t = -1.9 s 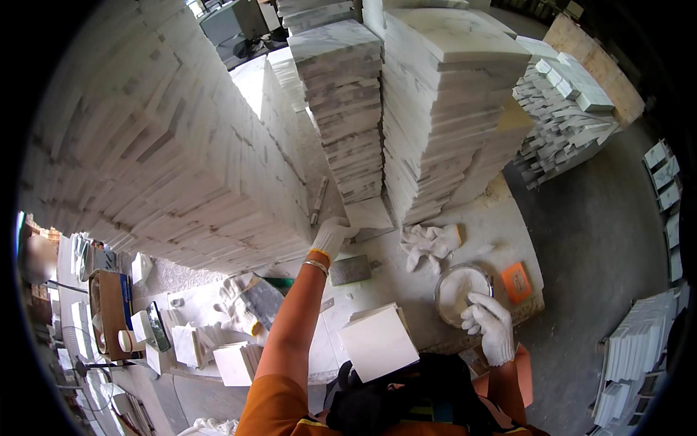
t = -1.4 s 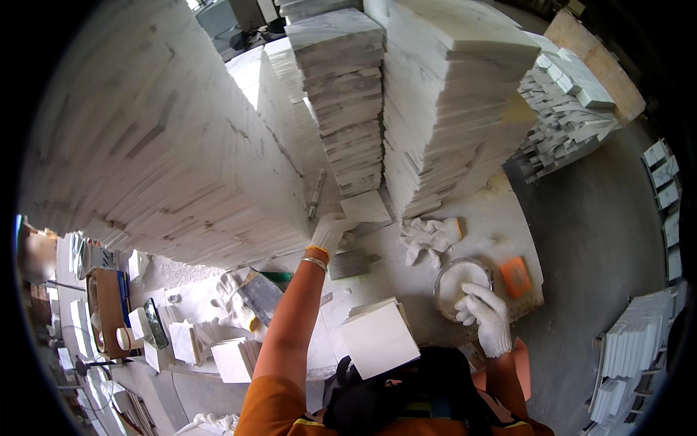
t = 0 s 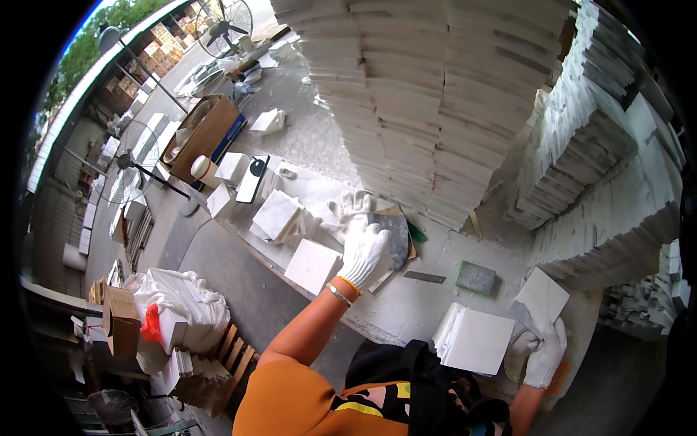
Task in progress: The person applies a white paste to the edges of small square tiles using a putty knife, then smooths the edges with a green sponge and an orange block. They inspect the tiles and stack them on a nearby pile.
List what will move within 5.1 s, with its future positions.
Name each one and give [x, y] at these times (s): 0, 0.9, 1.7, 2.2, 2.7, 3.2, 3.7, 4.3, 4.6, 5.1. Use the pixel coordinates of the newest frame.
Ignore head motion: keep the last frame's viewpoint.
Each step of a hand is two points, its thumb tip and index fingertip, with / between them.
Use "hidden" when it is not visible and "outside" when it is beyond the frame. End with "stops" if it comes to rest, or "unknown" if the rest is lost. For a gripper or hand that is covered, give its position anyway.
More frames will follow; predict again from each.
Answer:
white marble tile with gray veins: [540, 300] [534, 324] [535, 340] [535, 338] [536, 337] [536, 323] [535, 308] [508, 260] [510, 237] [506, 240]
loose white glove with yellow cuff: [348, 215] [411, 249] [513, 260] [507, 258] [518, 250] [520, 246] [515, 238] [520, 233] hidden hidden
left hand: [386, 252]/[384, 245] [393, 217]/[390, 223] [506, 236]/[512, 226] [503, 256]/[510, 239] [508, 240]/[517, 227] [506, 255]/[519, 240] [500, 272]/[511, 255] [498, 253]/[499, 254] [500, 233]/[505, 231] [497, 241]/[490, 232]
right hand: [550, 322]/[545, 315] [543, 346]/[541, 334] [538, 360]/[538, 349] stops

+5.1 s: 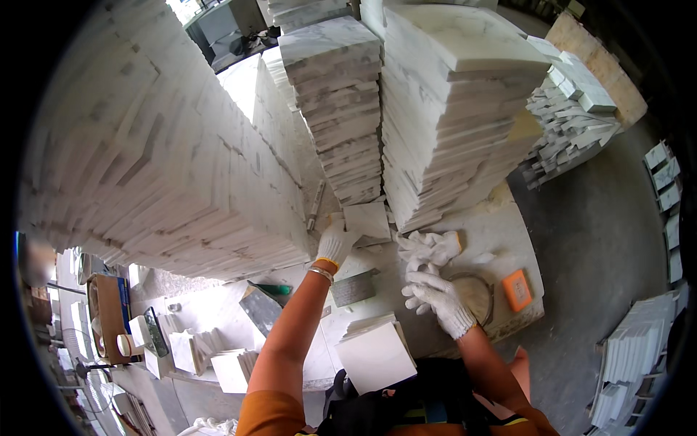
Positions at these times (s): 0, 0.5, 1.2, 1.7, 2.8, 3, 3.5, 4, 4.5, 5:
left hand: [359, 230]/[350, 226] [377, 248]/[379, 229] [382, 239]/[379, 220] [365, 244]/[354, 238] [382, 236]/[381, 228] [377, 237]/[373, 227] [342, 266]/[338, 258] [316, 317]/[312, 308] [343, 364]/[332, 344] [378, 388]/[333, 338]
right hand: [417, 287]/[410, 278] [423, 298]/[415, 286] [422, 299]/[414, 286] [439, 310]/[430, 299] [433, 308]/[424, 298] [433, 310]/[424, 298] [430, 298]/[423, 284] [432, 304]/[426, 289] [446, 325]/[437, 304] [441, 339]/[434, 317]

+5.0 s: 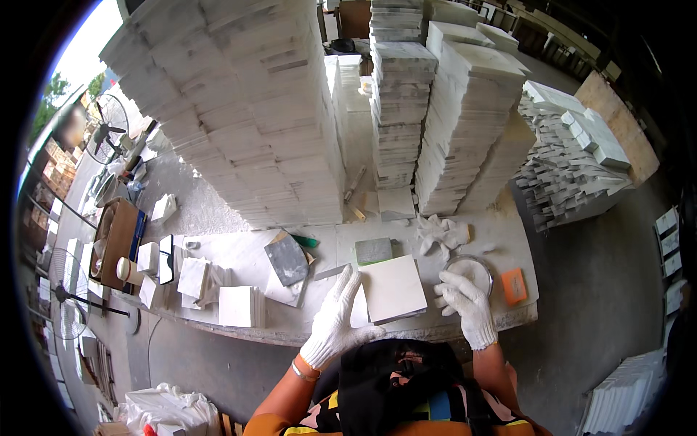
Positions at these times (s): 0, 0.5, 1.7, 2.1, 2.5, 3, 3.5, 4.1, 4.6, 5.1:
plain white square tile: [392, 288] [392, 288] [392, 288] [392, 288] [392, 288] [392, 288] [401, 284] [400, 285] [409, 283] [422, 290]
left hand: [382, 336]/[356, 272] [383, 325]/[372, 264] [386, 331]/[353, 262] [391, 321]/[360, 262] [391, 322]/[372, 266] [390, 322]/[370, 267] [392, 324]/[370, 267] [353, 302]/[345, 273] [344, 285]/[341, 266] [394, 290]/[395, 268]
right hand: [449, 291]/[443, 277] [427, 295]/[429, 278] [400, 271]/[409, 234] [378, 267]/[386, 236] [417, 292]/[426, 256] [441, 292]/[436, 264] [451, 316]/[437, 305] [424, 295]/[426, 286] [434, 296]/[438, 290] [447, 304]/[449, 291]

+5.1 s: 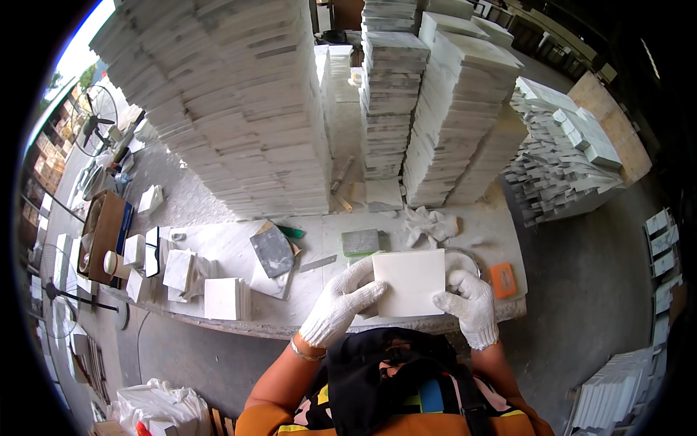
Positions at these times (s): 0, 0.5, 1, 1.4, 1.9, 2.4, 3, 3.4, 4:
plain white square tile: [409, 282] [415, 287] [416, 287] [458, 264] [521, 213] [542, 114] [507, 112] [509, 110] [511, 115]
left hand: [381, 283]/[381, 260] [383, 284]/[388, 271] [387, 287]/[392, 274] [375, 280]/[371, 254] [370, 283]/[359, 261] [372, 277]/[361, 257] [375, 277]/[358, 258] [371, 277]/[356, 259] [376, 275]/[361, 255]
right hand: [435, 297]/[437, 284] [438, 298]/[438, 291] [436, 295]/[434, 273] [473, 277]/[472, 253] [526, 234]/[521, 212] [545, 121]/[534, 116] [511, 110]/[503, 109] [505, 122]/[501, 104] [509, 136]/[503, 115]

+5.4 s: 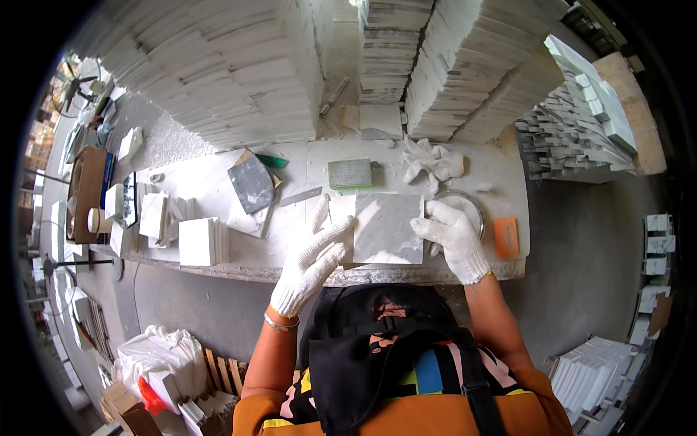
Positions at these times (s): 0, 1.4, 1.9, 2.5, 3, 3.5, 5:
gray marble tile with white streaks: [389, 229] [401, 201] [434, 252] [468, 258] [461, 247] [438, 238] [439, 233]
metal putty knife: hidden hidden hidden [473, 251] [470, 238] [467, 226] [483, 222]
left hand: [343, 250]/[345, 220] [372, 208]/[381, 187] [395, 238]/[406, 216] [443, 274]/[447, 241] [445, 255]/[441, 232] [424, 244]/[417, 230] [422, 241]/[417, 230]
right hand: [414, 223]/[410, 215] [441, 224]/[483, 183] [459, 232]/[456, 206] [466, 253]/[470, 248] [458, 253]/[454, 240] [476, 230]/[479, 231] [498, 229]/[490, 219]

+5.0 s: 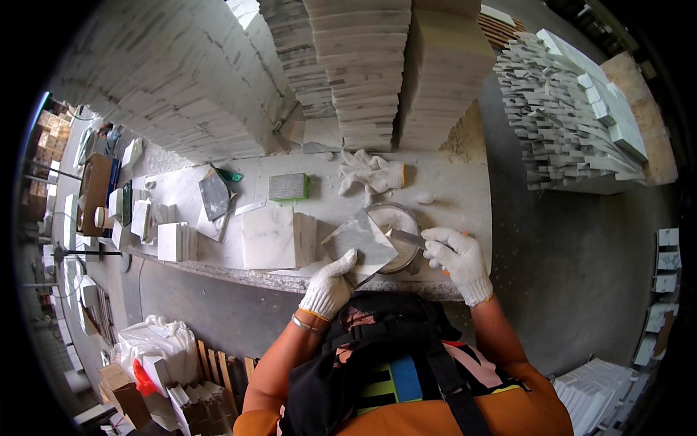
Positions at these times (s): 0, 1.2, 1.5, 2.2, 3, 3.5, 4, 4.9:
metal putty knife: [407, 238] [404, 239] [410, 231] [411, 251] stops
small translucent glue bottle: [426, 198] [426, 198] [426, 198] [426, 198] [433, 238] [430, 244] [431, 244] [445, 212]
right hand: [431, 246]/[424, 235] [429, 244]/[422, 236] [433, 239]/[427, 230] [420, 216]/[426, 193] [431, 247]/[428, 226] [430, 254]/[427, 234] [430, 255]/[427, 234] [442, 223]/[439, 210]

